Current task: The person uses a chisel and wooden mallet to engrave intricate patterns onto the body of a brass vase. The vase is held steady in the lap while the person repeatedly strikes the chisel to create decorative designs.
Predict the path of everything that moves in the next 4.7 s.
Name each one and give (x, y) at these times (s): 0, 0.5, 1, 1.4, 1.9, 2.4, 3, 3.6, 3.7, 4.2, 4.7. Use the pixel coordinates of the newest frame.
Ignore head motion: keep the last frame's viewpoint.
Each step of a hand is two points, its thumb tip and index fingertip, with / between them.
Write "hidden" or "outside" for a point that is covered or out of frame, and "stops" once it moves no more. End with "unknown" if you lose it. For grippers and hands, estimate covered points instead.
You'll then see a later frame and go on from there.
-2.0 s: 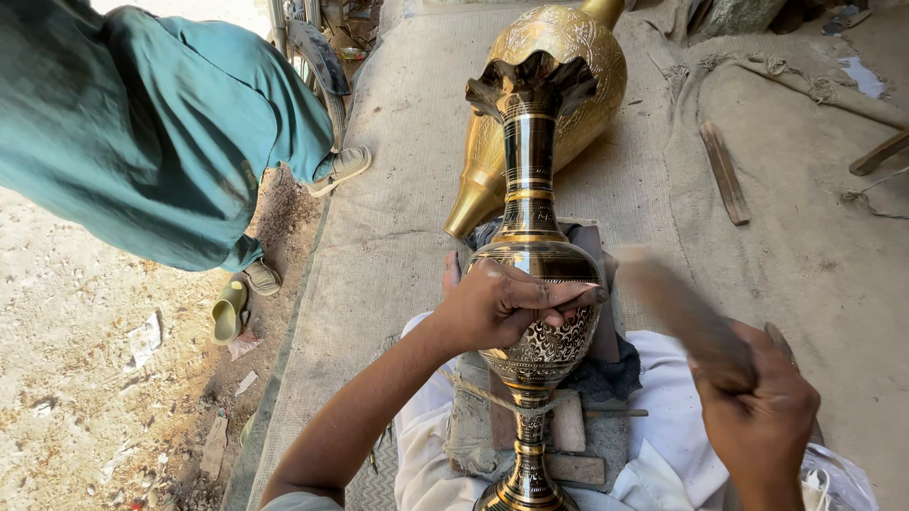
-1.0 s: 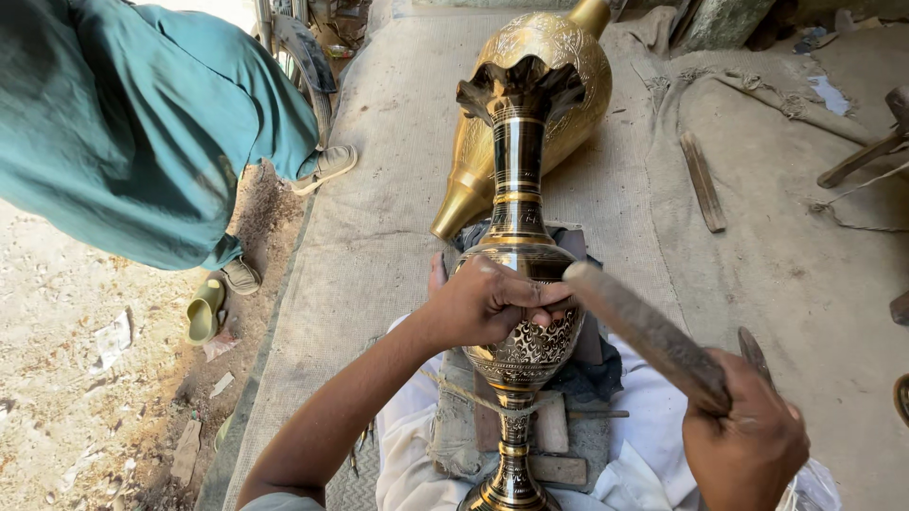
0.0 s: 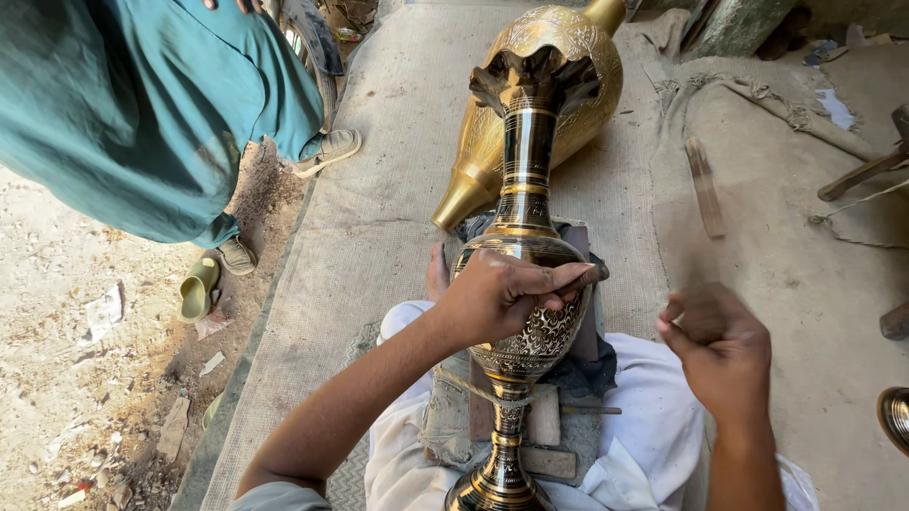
wooden mallet stick: (693, 277) (705, 271) (674, 280) (620, 291) (674, 296) (751, 305) (739, 330) (698, 330) (702, 332) (663, 318) (700, 268)
small metal chisel: (579, 281) (490, 222) (552, 264) (576, 286) (580, 283) (582, 285) (583, 288) (585, 288) (585, 288) (587, 283) (590, 273)
left hand: (536, 296)/(591, 267) (510, 256)/(519, 235) (550, 287)/(570, 243) (559, 308)/(599, 276) (559, 312)/(594, 273) (553, 307)/(595, 277) (560, 317)/(603, 282) (561, 308)/(603, 279) (559, 308)/(603, 279) (559, 302)/(600, 275) (561, 298)/(603, 265)
right hand: (659, 322)/(674, 303) (648, 340)/(673, 303) (630, 334)/(662, 311) (648, 339)/(669, 297) (665, 331)/(688, 303) (655, 351)/(677, 323) (662, 359)/(685, 343) (662, 368)/(690, 341) (662, 365)/(691, 339) (661, 365)/(678, 351) (666, 317)/(687, 293)

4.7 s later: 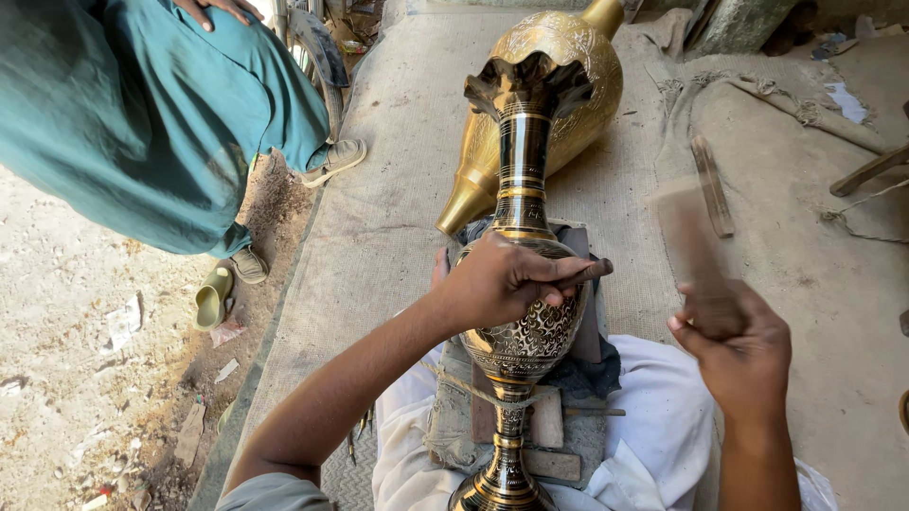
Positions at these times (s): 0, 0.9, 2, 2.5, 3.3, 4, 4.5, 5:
wooden mallet stick: (699, 267) (678, 276) (672, 308) (748, 312) (714, 301) (670, 269) (621, 293) (682, 252)
small metal chisel: (584, 274) (584, 270) (585, 274) (586, 274) (585, 268) (584, 260) stops
left hand: (557, 299)/(596, 266) (562, 295)/(594, 258) (562, 301)/(597, 263) (557, 303)/(600, 265) (559, 295)/(599, 260) (561, 286)/(593, 247) stops
right hand: (666, 317)/(686, 292) (663, 317)/(687, 286) (673, 347)/(695, 322) (680, 350)/(703, 331) (677, 346)/(701, 319) (668, 318)/(681, 290) (647, 343)/(652, 319) (671, 305)/(690, 271)

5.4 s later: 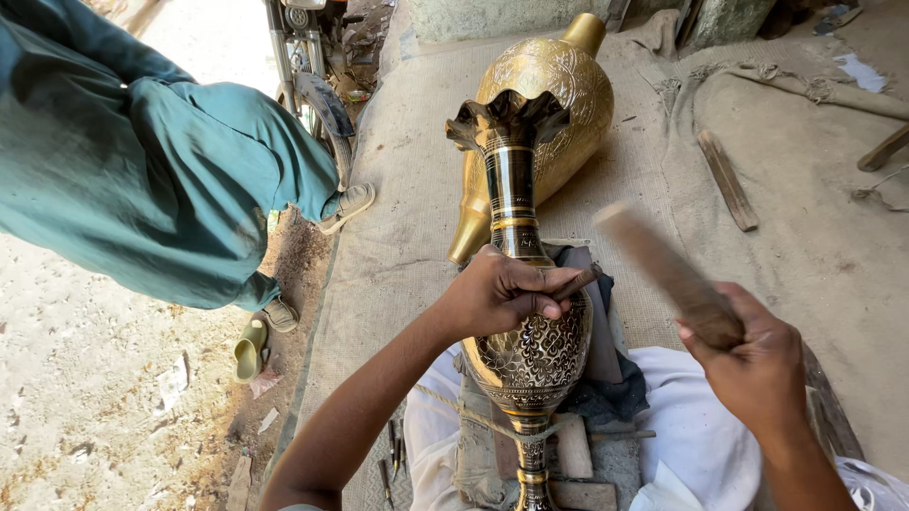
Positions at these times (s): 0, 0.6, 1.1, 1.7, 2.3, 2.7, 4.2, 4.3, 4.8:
wooden mallet stick: (673, 280) (670, 293) (654, 306) (664, 318) (656, 303) (655, 292) (657, 280) (630, 223) (564, 207)
small metal chisel: (574, 284) (573, 289) (570, 291) (574, 291) (577, 287) (576, 285) (508, 283) (504, 285) (491, 287)
left hand: (560, 314)/(582, 273) (554, 315)/(578, 279) (552, 316)/(577, 282) (553, 317)/(575, 286) (553, 311)/(580, 277) (554, 311)/(578, 275) (517, 301)/(510, 262) (512, 300)/(503, 265) (507, 306)/(496, 274)
right hand: (680, 329)/(691, 290) (674, 335)/(692, 302) (678, 351)/(686, 320) (679, 352)/(701, 325) (683, 350)/(693, 321) (671, 341)/(680, 305) (693, 288)/(661, 256) (674, 262)/(656, 228) (635, 251)/(604, 219)

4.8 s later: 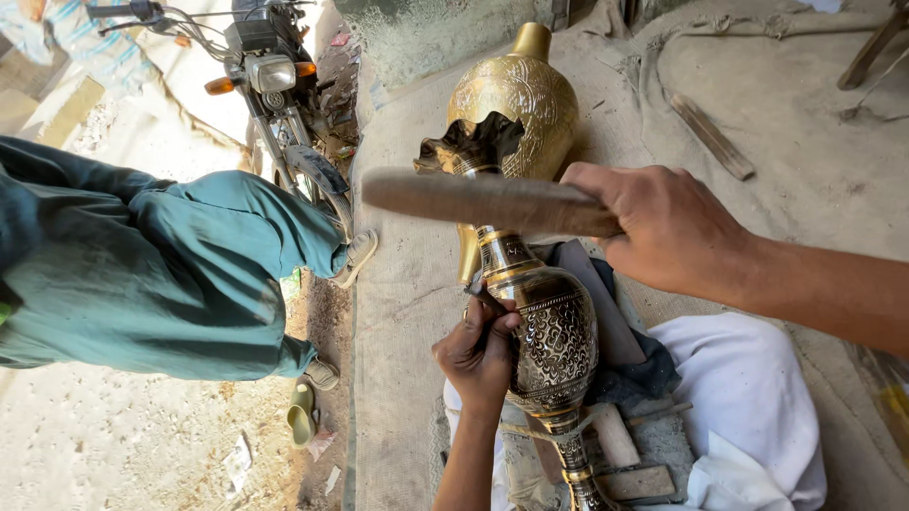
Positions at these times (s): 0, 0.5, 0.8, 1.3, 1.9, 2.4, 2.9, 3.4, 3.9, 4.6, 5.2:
wooden mallet stick: (525, 207) (572, 244) (559, 246) (527, 235) (558, 250) (527, 238) (550, 202) (546, 239) (625, 268) (602, 268) (608, 229)
small metal chisel: (487, 298) (485, 308) (480, 305) (478, 307) (477, 307) (475, 303) (478, 293) (481, 296) (510, 291) stops
left hand: (508, 312)/(488, 284) (506, 314)/(489, 290) (505, 315)/(491, 295) (503, 319)/(496, 303) (502, 317)/(499, 312) (499, 317)/(487, 294) (502, 306)/(474, 274) (504, 309)/(481, 277) (512, 308)/(517, 291) stops
right hand: (603, 230)/(566, 208) (598, 241)/(573, 230) (586, 252)/(557, 222) (595, 253)/(568, 235) (587, 248)/(570, 239) (596, 249)/(577, 241) (586, 220)/(568, 202) (587, 247)/(563, 221) (651, 273)/(627, 244) (645, 268)/(631, 225) (645, 287)/(641, 258)

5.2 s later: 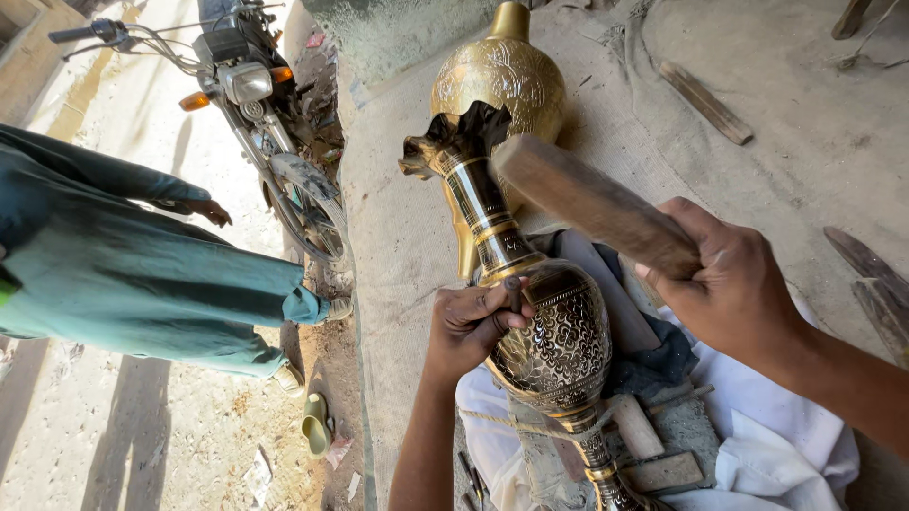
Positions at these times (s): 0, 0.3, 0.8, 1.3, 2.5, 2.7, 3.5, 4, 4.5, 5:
wooden mallet stick: (608, 213) (630, 269) (617, 255) (640, 212) (643, 214) (671, 231) (558, 172) (519, 172) (579, 196) (560, 207)
small metal chisel: (514, 295) (516, 300) (521, 290) (527, 282) (505, 262) (499, 281) (498, 285) (502, 282) stops
left hand: (517, 314)/(517, 293) (518, 316)/(522, 296) (518, 306)/(527, 298) (524, 302)/(532, 282) (521, 287)/(506, 246) (523, 298)/(494, 270) (514, 300)/(484, 274) (517, 299)/(488, 272) stops
right hand: (652, 270)/(645, 240) (679, 275)/(655, 242) (684, 273)/(669, 235) (687, 269)/(689, 238) (715, 249)/(701, 222) (717, 243)/(676, 205) (603, 165)/(558, 145) (611, 176)/(570, 158) (619, 170)/(569, 165) (607, 196)/(572, 190)

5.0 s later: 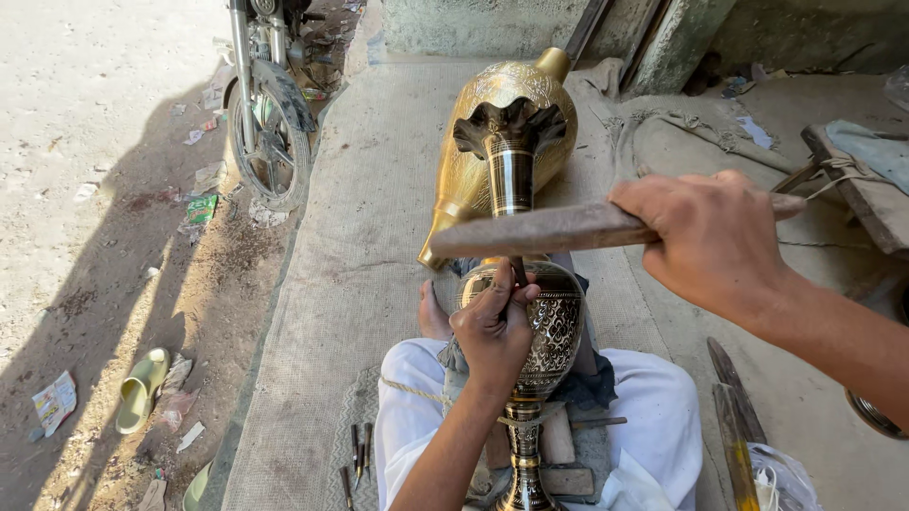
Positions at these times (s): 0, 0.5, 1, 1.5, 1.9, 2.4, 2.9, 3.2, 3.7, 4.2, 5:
wooden mallet stick: (604, 226) (566, 207) (562, 160) (631, 276) (579, 286) (596, 299) (624, 347) (694, 420) (645, 302) (623, 212) (608, 292)
small metal chisel: (518, 273) (519, 267) (516, 267) (421, 262) (428, 256) (418, 249) (387, 248) (381, 289) (521, 310) (510, 323) (519, 326)
left hand: (522, 286)/(512, 251) (526, 283)/(514, 254) (523, 281)/(508, 248) (428, 247)/(416, 229) (435, 241)/(425, 218) (426, 234)/(413, 218) (408, 256)/(385, 234) (404, 302)/(379, 273) (516, 326)/(530, 298) (511, 327)/(518, 304) (516, 327)/(527, 305)
right hand: (645, 233)/(622, 216) (645, 228)/(621, 220) (632, 216)/(607, 196) (603, 319)/(605, 299) (562, 344)/(569, 318) (564, 334)/(561, 320) (599, 368)/(597, 356) (660, 404)/(655, 407) (624, 361)/(654, 337) (625, 285)/(633, 270) (643, 304)/(627, 268)

